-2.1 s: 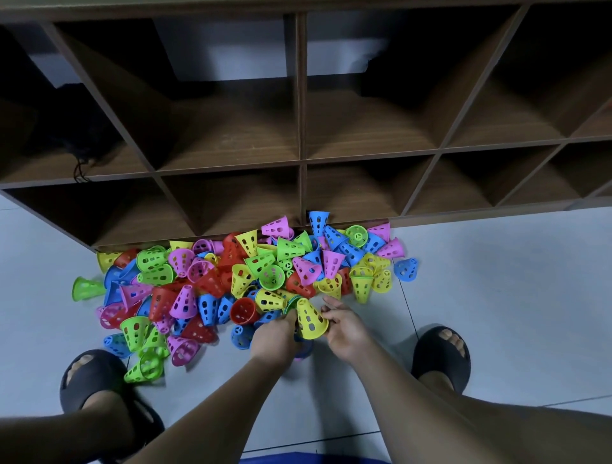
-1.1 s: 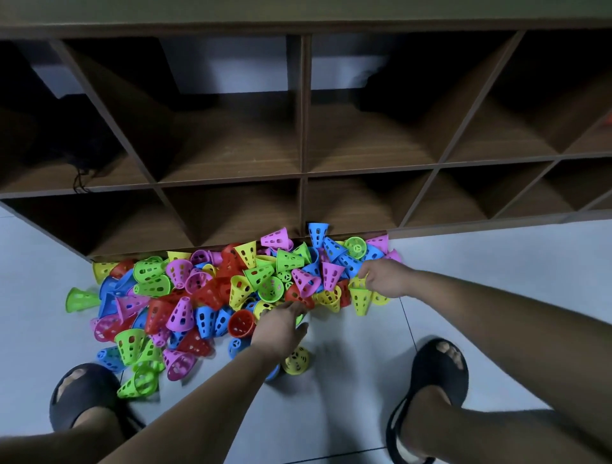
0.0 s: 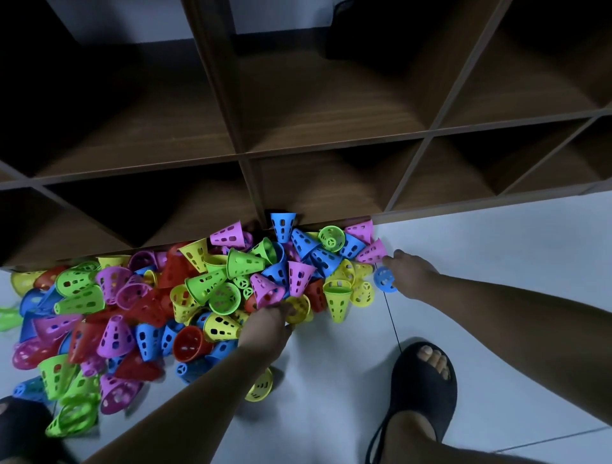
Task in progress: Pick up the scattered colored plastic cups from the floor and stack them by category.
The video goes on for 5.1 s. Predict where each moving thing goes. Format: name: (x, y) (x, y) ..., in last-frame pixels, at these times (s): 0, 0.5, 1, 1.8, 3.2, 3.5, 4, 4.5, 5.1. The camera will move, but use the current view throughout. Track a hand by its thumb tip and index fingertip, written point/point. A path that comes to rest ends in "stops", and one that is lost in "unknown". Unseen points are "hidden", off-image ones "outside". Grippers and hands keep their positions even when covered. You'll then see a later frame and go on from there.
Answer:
blue perforated cup: (385, 278) (394, 299) (304, 338) (263, 379) (258, 384) (258, 384) (258, 384) hidden hidden
yellow perforated cup: (298, 308) (297, 324) (254, 373) (243, 383) hidden hidden hidden hidden hidden
pink perforated cup: (266, 290) (266, 290) (266, 290) (266, 290) (268, 298) (268, 323) (220, 410) (190, 425) (155, 433)
yellow perforated cup: (362, 292) (362, 292) (362, 292) (362, 292) (362, 300) (362, 306) (307, 349) (262, 376) (254, 382)
left hand: (294, 322)/(293, 309) (276, 325)/(280, 321) (223, 380)/(231, 384) (241, 401)/(248, 398) (262, 295)/(256, 293) (254, 314)/(252, 317) (220, 387)/(218, 389) (220, 403)/(210, 403) (234, 396)/(224, 403)
right hand: (400, 280)/(387, 262) (406, 298)/(405, 288) (318, 343)/(315, 331) (271, 384)/(259, 365) (372, 297)/(370, 289) (369, 309)/(360, 295) (319, 347)/(316, 335) (262, 376)/(262, 363) (272, 370)/(266, 361)

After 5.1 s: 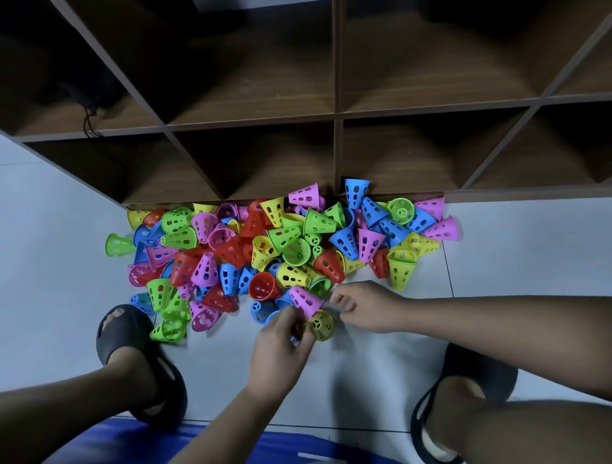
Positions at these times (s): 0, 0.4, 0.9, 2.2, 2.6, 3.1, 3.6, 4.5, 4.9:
pink perforated cup: (305, 301) (322, 300) (322, 300) (322, 300) hidden hidden hidden hidden hidden
lime-yellow perforated cup: (401, 273) (396, 271) (402, 281) (326, 313) (318, 320) (320, 328) stops
pink perforated cup: (369, 243) (369, 243) (369, 243) (369, 243) (369, 243) (366, 243) (359, 247) (324, 296) (293, 295)
left hand: (309, 328)/(302, 331) (299, 282)/(282, 278) (298, 282)/(282, 281) (309, 327)/(301, 307) (290, 286)/(290, 270) (313, 286)/(316, 263) (306, 283)/(306, 267) (316, 329)/(303, 299) (269, 298)/(270, 289)
right hand: (341, 315)/(336, 307) (397, 279)/(387, 269) (410, 279)/(400, 261) (341, 300)/(338, 299) (337, 308)/(332, 305) (372, 242)/(368, 227) (363, 245)/(367, 249) (338, 284)/(337, 285) (341, 286)/(333, 288)

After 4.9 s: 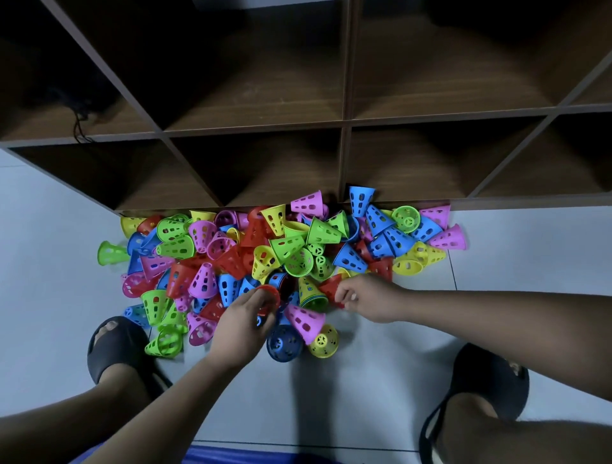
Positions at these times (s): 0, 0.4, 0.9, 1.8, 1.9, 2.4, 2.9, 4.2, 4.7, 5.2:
pink perforated cup: (306, 322) (306, 322) (306, 322) (306, 322) (306, 322) (306, 322) (306, 322) (312, 316) (320, 315) (331, 343)
red perforated cup: (269, 298) (265, 299) (262, 294) (319, 324) (320, 326) (323, 339) (320, 335) hidden hidden hidden
blue perforated cup: (350, 258) (342, 263) (352, 269) (360, 284) (365, 295) (351, 323) (332, 346) (332, 346) (332, 346) hidden
yellow perforated cup: (358, 279) (358, 279) (358, 279) (358, 279) (358, 279) hidden hidden (383, 306) (371, 299) (354, 295)
left hand: (272, 313)/(273, 303) (244, 318)/(261, 300) (256, 312)/(258, 305) (292, 319)/(298, 326) (291, 324)/(298, 332) (293, 335)/(306, 347) (287, 316)/(293, 306) (301, 303)/(297, 296) (308, 311)/(303, 295) (327, 338)/(327, 322)
right hand: (348, 300)/(339, 302) (360, 261)/(335, 254) (379, 269)/(359, 269) (382, 277)/(373, 270) (387, 294)/(372, 289) (380, 310)/(358, 306) (364, 309)/(356, 311) (397, 316)/(399, 312) (386, 298)/(384, 296) (374, 294)/(375, 290)

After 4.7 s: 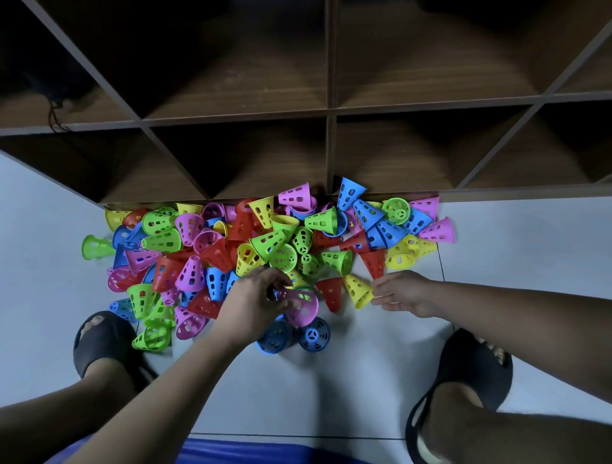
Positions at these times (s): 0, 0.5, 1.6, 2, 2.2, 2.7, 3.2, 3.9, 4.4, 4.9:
pink perforated cup: (300, 306) (314, 334) hidden hidden hidden hidden hidden hidden hidden hidden
yellow perforated cup: (359, 291) (341, 287) (312, 335) (312, 335) (312, 335) (312, 335) hidden hidden hidden hidden
red perforated cup: (330, 293) (330, 293) (325, 293) (331, 300) (339, 301) (341, 285) (315, 324) (314, 335) stops
blue perforated cup: (250, 317) (250, 317) (247, 319) (243, 315) (247, 296) (314, 323) (312, 346) hidden hidden hidden
yellow perforated cup: hidden hidden hidden hidden (243, 320) hidden hidden (248, 319) (245, 314) (303, 310)
green perforated cup: (337, 261) (337, 261) (337, 261) (337, 261) (337, 261) (337, 261) (337, 261) (331, 260) (334, 258) (368, 295)
left hand: (294, 303)/(289, 287) (313, 330)/(313, 314) (245, 327)/(245, 313) (232, 316)/(234, 305) (236, 300)/(235, 286) (299, 322)/(306, 305) (272, 322)/(272, 312) (246, 327)/(247, 313) (237, 318)/(238, 303) (290, 318)/(299, 297)
right hand: (373, 290)/(371, 287) (361, 286)/(362, 281) (350, 304)/(331, 297) (352, 299)/(340, 298) (351, 295)/(347, 297) (360, 278)/(353, 272) (339, 307)/(333, 304) (348, 276)/(336, 262) (346, 276)/(337, 261) (374, 287)/(375, 284)

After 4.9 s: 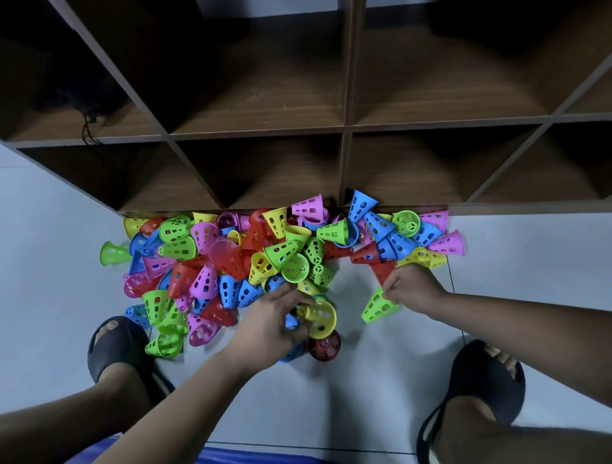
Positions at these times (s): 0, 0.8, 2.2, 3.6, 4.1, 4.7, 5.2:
green perforated cup: (380, 305) (322, 341) (325, 341) hidden hidden hidden hidden
yellow perforated cup: (409, 269) (409, 269) (373, 293) hidden hidden hidden hidden
red perforated cup: (382, 272) (382, 272) (382, 272) (382, 272) (351, 305) (355, 327) (366, 324)
left hand: (305, 326)/(313, 306) (292, 318)/(290, 310) (294, 276)/(293, 276) (312, 337)/(291, 325) (306, 334)/(299, 327) (335, 306)/(335, 298) (370, 324)/(363, 317)
right hand: (385, 297)/(386, 295) (338, 323)/(337, 316) (386, 291)/(386, 292) (368, 329)/(359, 324) (365, 326)/(360, 322) (430, 276)/(426, 261) (433, 281)/(432, 271)

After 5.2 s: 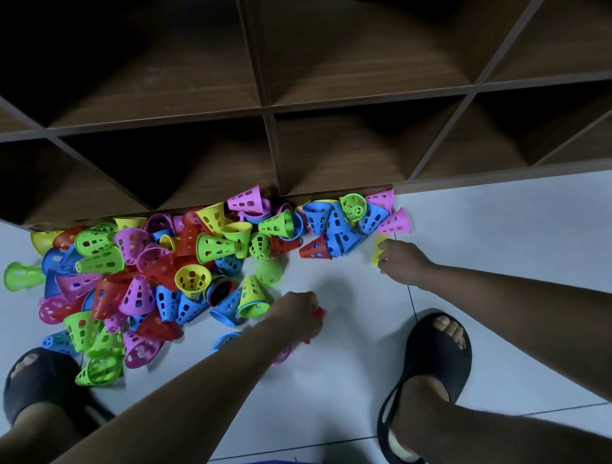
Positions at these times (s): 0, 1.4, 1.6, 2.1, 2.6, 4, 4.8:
red perforated cup: (316, 319) (315, 285) (306, 279) (263, 320) (267, 358) hidden hidden
yellow perforated cup: (381, 250) (364, 273) (345, 264) (289, 288) (276, 335) (273, 344) (273, 344)
red perforated cup: (315, 249) (315, 249) (315, 249) (315, 249) (315, 249) (328, 253) (325, 281)
pink perforated cup: (396, 223) (396, 223) (396, 223) (396, 223) (396, 223) (395, 224) (364, 285)
left hand: (320, 317)/(314, 311) (305, 287)/(308, 285) (289, 279)/(288, 279) (235, 319)/(237, 309) (245, 331)/(246, 323) (318, 253)/(333, 245) (304, 275)/(310, 278)
right hand: (381, 265)/(380, 254) (371, 265)/(371, 269) (365, 261)/(367, 257) (314, 286)/(305, 279) (297, 319)/(294, 315) (405, 238)/(401, 229) (382, 298)/(378, 289)

